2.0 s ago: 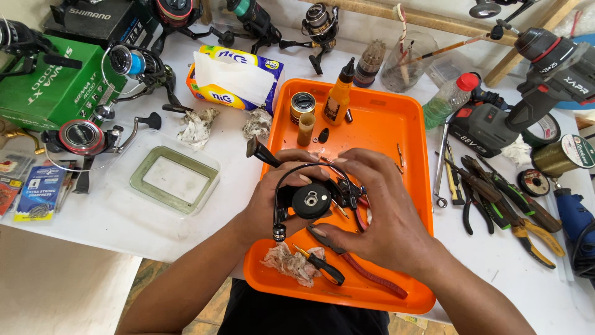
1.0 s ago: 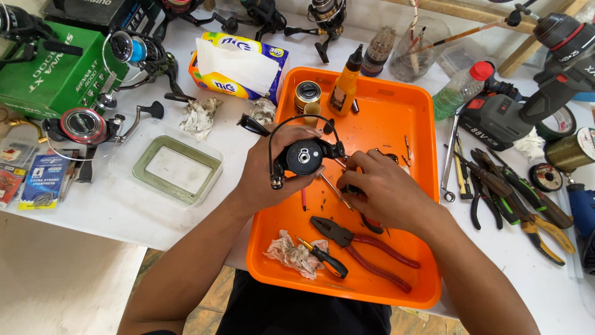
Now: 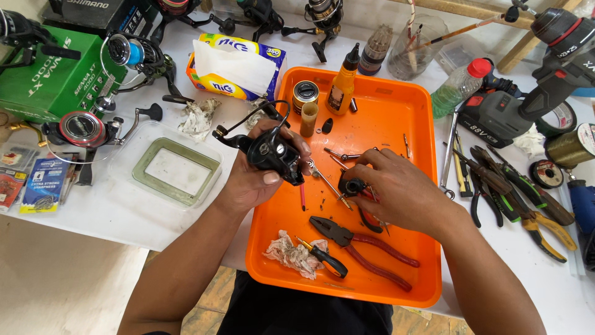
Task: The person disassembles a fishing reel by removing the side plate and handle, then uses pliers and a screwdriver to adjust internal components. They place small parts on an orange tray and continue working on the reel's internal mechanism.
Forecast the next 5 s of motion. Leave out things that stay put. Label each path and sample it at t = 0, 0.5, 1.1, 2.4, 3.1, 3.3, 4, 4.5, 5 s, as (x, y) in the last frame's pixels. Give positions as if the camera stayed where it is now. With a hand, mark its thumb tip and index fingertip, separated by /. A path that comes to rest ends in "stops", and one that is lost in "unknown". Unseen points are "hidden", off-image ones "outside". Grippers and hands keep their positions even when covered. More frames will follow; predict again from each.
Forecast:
black spinning fishing reel: (270, 152) (309, 159) (315, 168) (320, 178) (320, 192) stops
left hand: (281, 181)/(287, 131) (325, 181)/(320, 142) (324, 181)/(326, 149) (324, 188)/(330, 160) (328, 195)/(337, 168) (329, 194)/(338, 168) (331, 195)/(339, 171) (333, 195)/(338, 173) (316, 181)/(335, 173)
right hand: (357, 202)/(348, 179) (369, 222)/(364, 216) (343, 242)/(350, 224) (341, 226)/(346, 224) (347, 164)/(338, 185) (347, 166)/(336, 184) (340, 171)/(340, 185) (337, 187)/(343, 184) (336, 183)/(337, 183)

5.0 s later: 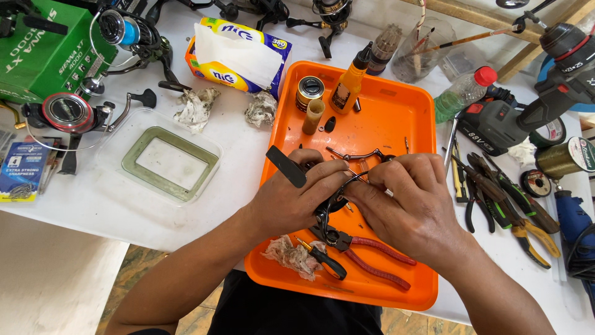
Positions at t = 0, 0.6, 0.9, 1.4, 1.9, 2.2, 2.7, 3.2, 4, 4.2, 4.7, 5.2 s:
black spinning fishing reel: (330, 198) (337, 199) (338, 199) (340, 200) (342, 207) (342, 211) (341, 214) stops
left hand: (324, 181)/(345, 175) (340, 201)/(351, 176) (332, 216)/(347, 179) (343, 217)/(344, 192) (351, 232)/(349, 204) (354, 236)/(353, 205) (351, 237)/(348, 209) (352, 239)/(349, 210) stops
right hand: (349, 186)/(350, 186) (349, 190)/(371, 173) (353, 187)/(378, 173) (353, 191)/(378, 169) (355, 200)/(373, 169) (356, 202)/(364, 170) (356, 204)/(363, 174) (357, 205)/(363, 176) stops

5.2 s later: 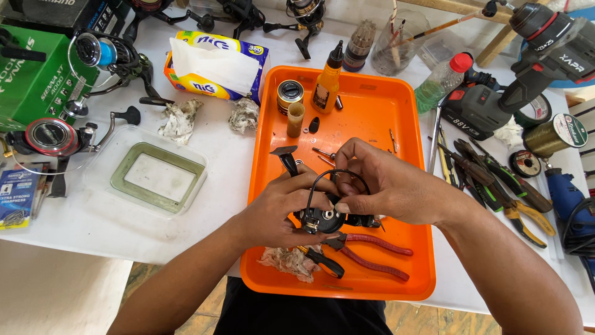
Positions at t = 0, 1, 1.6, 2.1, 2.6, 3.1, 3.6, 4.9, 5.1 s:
black spinning fishing reel: (324, 216) (307, 186) (305, 190) (310, 199) (310, 201) (309, 200) (310, 196) (306, 190) (306, 193)
small black and orange screwdriver: (320, 259) (317, 258) (346, 255) (363, 204) (350, 201) (353, 200) (387, 198) (353, 217) (341, 227)
left hand: (333, 234)/(332, 208) (319, 205)/(306, 179) (317, 204)/(307, 179) (318, 209)/(320, 181) (320, 211)/(322, 184) (320, 211)/(322, 185) (313, 200)/(320, 180) (294, 215)/(315, 159) (301, 244)/(310, 145)
right hand: (336, 205)/(340, 177) (319, 258)/(334, 251) (349, 263)/(353, 252) (362, 213)/(352, 198) (351, 203)/(334, 192) (353, 207)/(341, 191) (390, 211)/(385, 191) (338, 220)/(340, 210) (327, 227)/(340, 220)

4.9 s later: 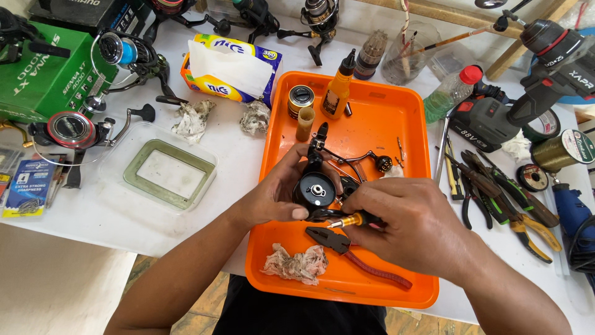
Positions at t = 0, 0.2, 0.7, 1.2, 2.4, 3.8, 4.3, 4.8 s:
small black and orange screwdriver: (361, 219) (349, 227) (312, 229) (334, 186) (336, 197) (379, 227) (383, 178) (360, 221)
left hand: (303, 214)/(325, 161) (309, 243)/(321, 147) (319, 222)/(320, 164) (321, 222)/(324, 184) (322, 223)/(327, 187) (325, 219)/(332, 182) (329, 225)/(332, 183) (331, 220)/(330, 181)
right hand: (346, 222)/(348, 211) (334, 228)/(348, 222) (314, 223)/(328, 224) (340, 184)/(320, 180) (338, 192)/(327, 191) (347, 215)/(351, 202) (334, 173)/(348, 149) (349, 215)/(334, 207)

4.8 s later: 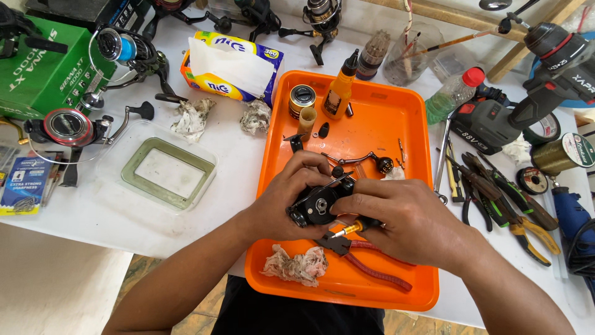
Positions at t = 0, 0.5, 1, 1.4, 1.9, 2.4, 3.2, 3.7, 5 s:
small black and orange screwdriver: (363, 224) (363, 215) (357, 219) (347, 234) (346, 240) (349, 231) (356, 210) (369, 198) (366, 206)
left hand: (332, 223)/(333, 183) (333, 222)/(339, 183) (336, 207)/(334, 174) (330, 212)/(331, 172) (329, 223)/(337, 184) (333, 230)/(337, 189) (342, 228)/(340, 187) (341, 233)/(336, 196) (336, 232)/(338, 203)
right hand: (351, 217)/(336, 210) (354, 224)/(341, 209) (334, 211)/(334, 204) (340, 205)/(332, 204) (343, 214)/(330, 210) (350, 202)/(336, 213) (352, 210)/(346, 200) (354, 205)/(358, 194) (355, 203)/(355, 196)

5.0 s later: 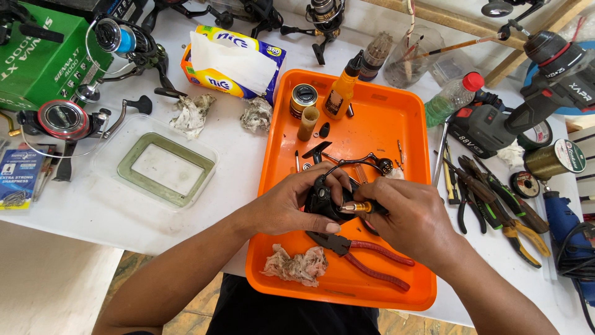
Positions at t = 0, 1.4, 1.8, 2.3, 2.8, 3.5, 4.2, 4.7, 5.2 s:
black spinning fishing reel: (326, 201) (330, 202) (332, 204) (330, 204) (331, 204) (331, 205) (335, 212) stops
small black and orange screwdriver: (368, 207) (372, 208) (377, 225) (376, 227) (376, 227) (380, 232) (383, 236) (378, 231) (371, 230)
right hand: (357, 204)/(358, 196) (361, 221)/(357, 194) (374, 234)/(357, 210) (368, 234)/(352, 212) (367, 235)/(352, 213) (372, 234)/(353, 217) (391, 241)/(356, 227) (386, 241)/(354, 225) (362, 242)/(360, 217)

